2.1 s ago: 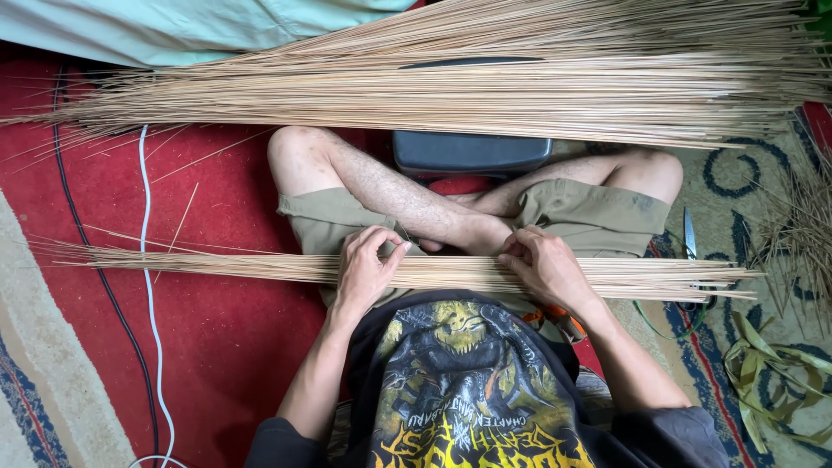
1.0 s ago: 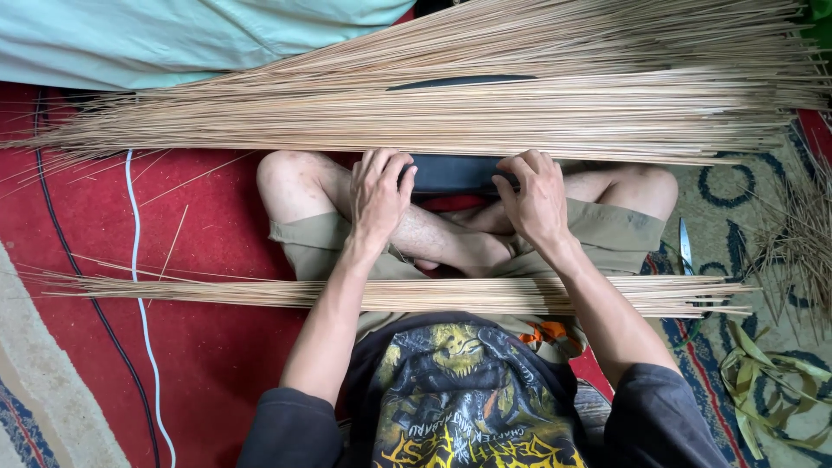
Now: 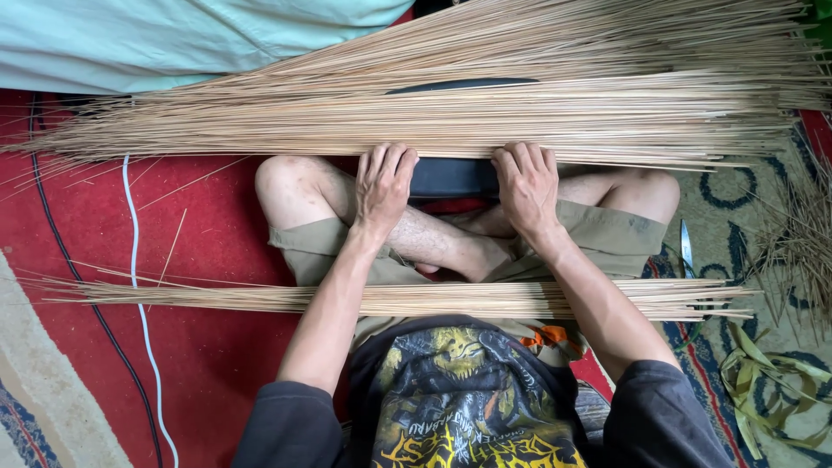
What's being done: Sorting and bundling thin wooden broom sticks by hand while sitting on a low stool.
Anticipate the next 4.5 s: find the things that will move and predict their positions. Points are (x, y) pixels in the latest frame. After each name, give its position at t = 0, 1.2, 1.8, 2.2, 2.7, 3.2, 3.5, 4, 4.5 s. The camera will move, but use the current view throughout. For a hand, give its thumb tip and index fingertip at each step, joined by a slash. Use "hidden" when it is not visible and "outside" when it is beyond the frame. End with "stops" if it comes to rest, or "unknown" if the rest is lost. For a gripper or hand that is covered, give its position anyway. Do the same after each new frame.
single thin broom stick: (435, 157) (426, 160) (410, 201) (411, 238) (416, 268) hidden hidden hidden hidden
left hand: (417, 159)/(414, 156) (412, 166)/(414, 159) (417, 206)/(415, 200) (410, 242)/(412, 238) (409, 271)/(411, 269) (404, 288)/(406, 286) (401, 294)/(405, 293) stops
right hand: (492, 157)/(497, 158) (504, 164)/(505, 164) (509, 204)/(513, 203) (501, 244)/(506, 239) (499, 272)/(502, 269) (490, 292)/(495, 287) (490, 294)/(493, 289) stops

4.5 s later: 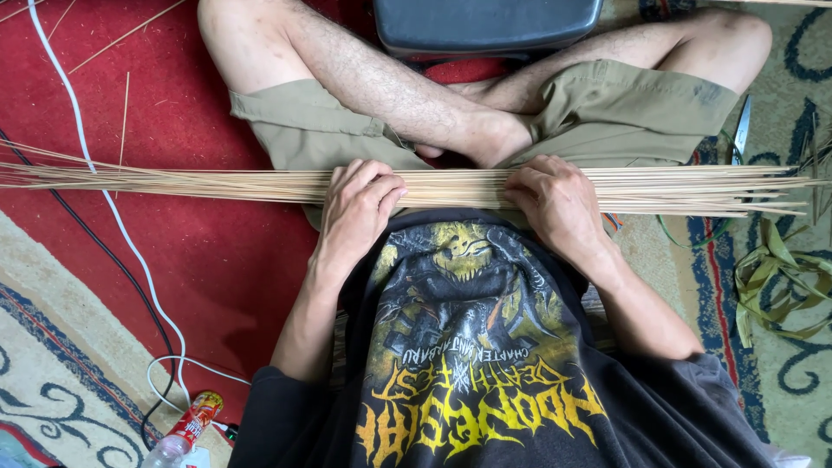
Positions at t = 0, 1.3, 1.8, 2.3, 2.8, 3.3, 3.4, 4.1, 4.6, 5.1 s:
single thin broom stick: hidden hidden hidden hidden hidden hidden hidden (429, 2) (439, 35) (443, 61)
left hand: (403, 190)/(403, 190) (423, 154)/(421, 144) (417, 60)/(413, 55) outside outside outside outside (410, 6)/(409, 1) (405, 46)/(408, 34) (405, 65)/(409, 58)
right hand: (507, 195)/(510, 186) (529, 146)/(540, 137) (564, 64)/(578, 59) (555, 25)/(569, 11) (548, 4)/outside (548, 2)/outside (549, 1)/outside (552, 9)/(561, 3) (550, 28)/(556, 34) (544, 65)/(549, 67)

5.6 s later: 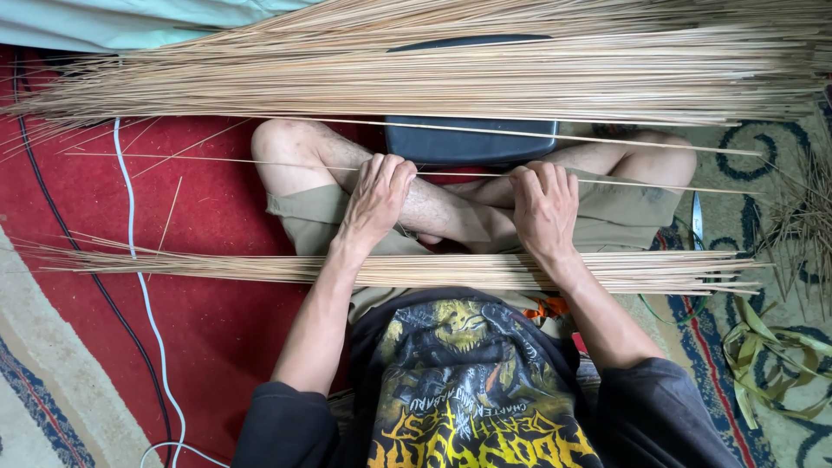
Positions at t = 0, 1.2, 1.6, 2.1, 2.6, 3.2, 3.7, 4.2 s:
single thin broom stick: (422, 173) (423, 178) (425, 179) (425, 183) (434, 188) (412, 189) (408, 190) (405, 191)
left hand: (414, 176)/(412, 174) (426, 197)/(427, 174) (423, 171)/(421, 164) (422, 179)/(419, 163) (442, 176)/(426, 172) (363, 140)/(351, 133) (382, 145)/(370, 137) (384, 142)/(376, 131)
right hand: (512, 176)/(516, 178) (508, 178)/(513, 179) (509, 179)/(513, 179) (510, 183)/(513, 183) (506, 187)/(505, 193) (501, 193)/(504, 194) (504, 194)/(503, 190) (500, 196)/(502, 197)

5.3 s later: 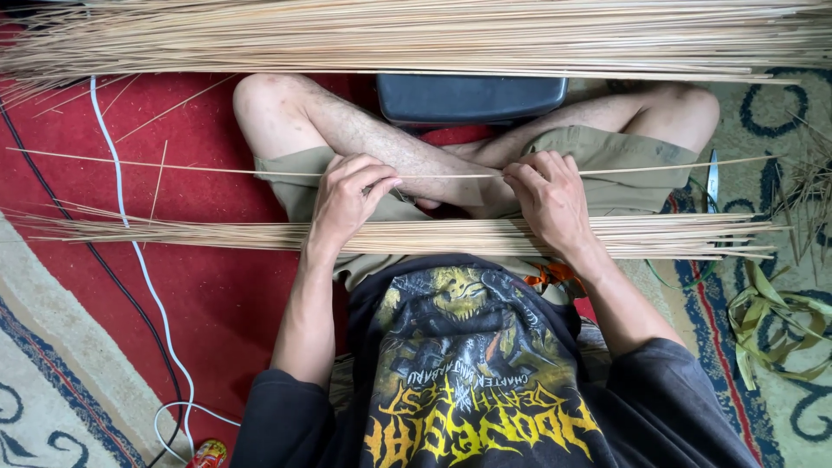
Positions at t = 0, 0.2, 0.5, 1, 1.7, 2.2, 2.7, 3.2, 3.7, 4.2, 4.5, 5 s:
single thin broom stick: (400, 177) (409, 190) (413, 211) hidden hidden hidden hidden hidden hidden hidden hidden hidden
left hand: (398, 178)/(398, 178) (392, 192)/(395, 191) (389, 211)/(389, 211) (388, 230)/(386, 230) (392, 233)/(389, 231) (398, 229)/(396, 224) (405, 209)/(402, 200) (413, 115)/(410, 111) (417, 77)/(415, 75) stops
right hand: (508, 176)/(508, 174) (508, 191)/(512, 189) (506, 221)/(508, 214) (500, 236)/(500, 230) (498, 237)/(497, 227) (494, 238)/(495, 227) (504, 211)/(505, 204) (516, 138)/(519, 131) (513, 82)/(518, 74) (512, 73)/(515, 74) (513, 74)/(519, 76) (510, 81)/(519, 80)

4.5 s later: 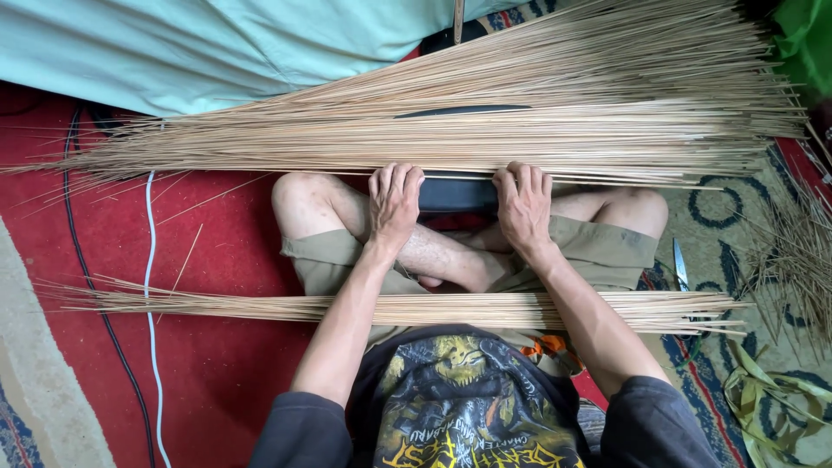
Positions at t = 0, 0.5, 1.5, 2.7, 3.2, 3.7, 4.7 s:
single thin broom stick: (426, 177) (427, 179) (418, 196) (418, 261) (423, 282) hidden hidden
left hand: (422, 177)/(420, 173) (422, 179)/(419, 176) (427, 196)/(426, 191) (422, 263)/(422, 258) (411, 286)/(411, 282) (408, 296)/(408, 293) (411, 306)/(403, 308)
right hand: (495, 177)/(500, 179) (493, 182)/(500, 182) (500, 198)/(507, 197) (499, 268)/(503, 264) (489, 287)/(492, 285) (486, 298)/(490, 293) (487, 311)/(489, 303)

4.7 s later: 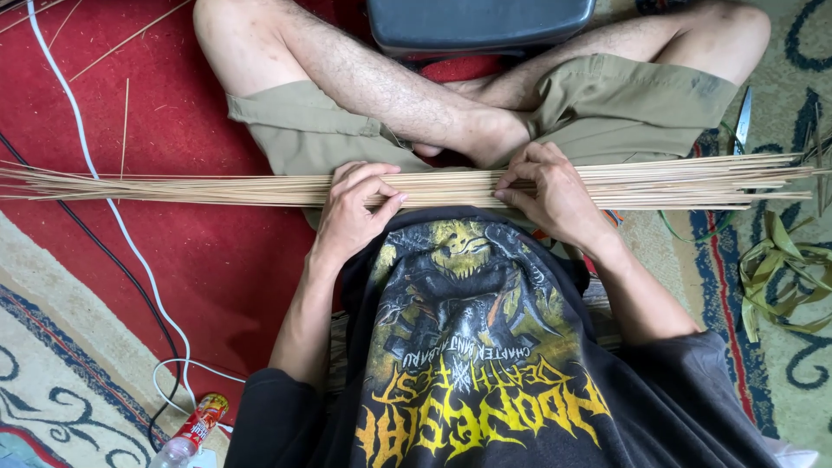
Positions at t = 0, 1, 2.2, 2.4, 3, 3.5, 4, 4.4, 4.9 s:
bundle of thin broom sticks: (426, 189) (426, 196) (427, 195) (425, 196) (427, 214) (433, 180) (438, 165) (427, 135) (438, 168)
left hand: (403, 196)/(393, 198) (405, 202)/(402, 185) (405, 214)/(411, 183) (405, 209)/(413, 187) (404, 229)/(410, 203) (399, 190)/(405, 170) (430, 195)/(421, 178) (381, 152)/(400, 115) (424, 189)/(427, 170)
right hand: (498, 199)/(502, 189) (506, 200)/(507, 181) (516, 217)/(505, 183) (509, 214)/(501, 190) (502, 235)/(496, 216) (535, 194)/(524, 166) (535, 144)/(526, 140) (557, 105)/(520, 101) (530, 136)/(529, 133)

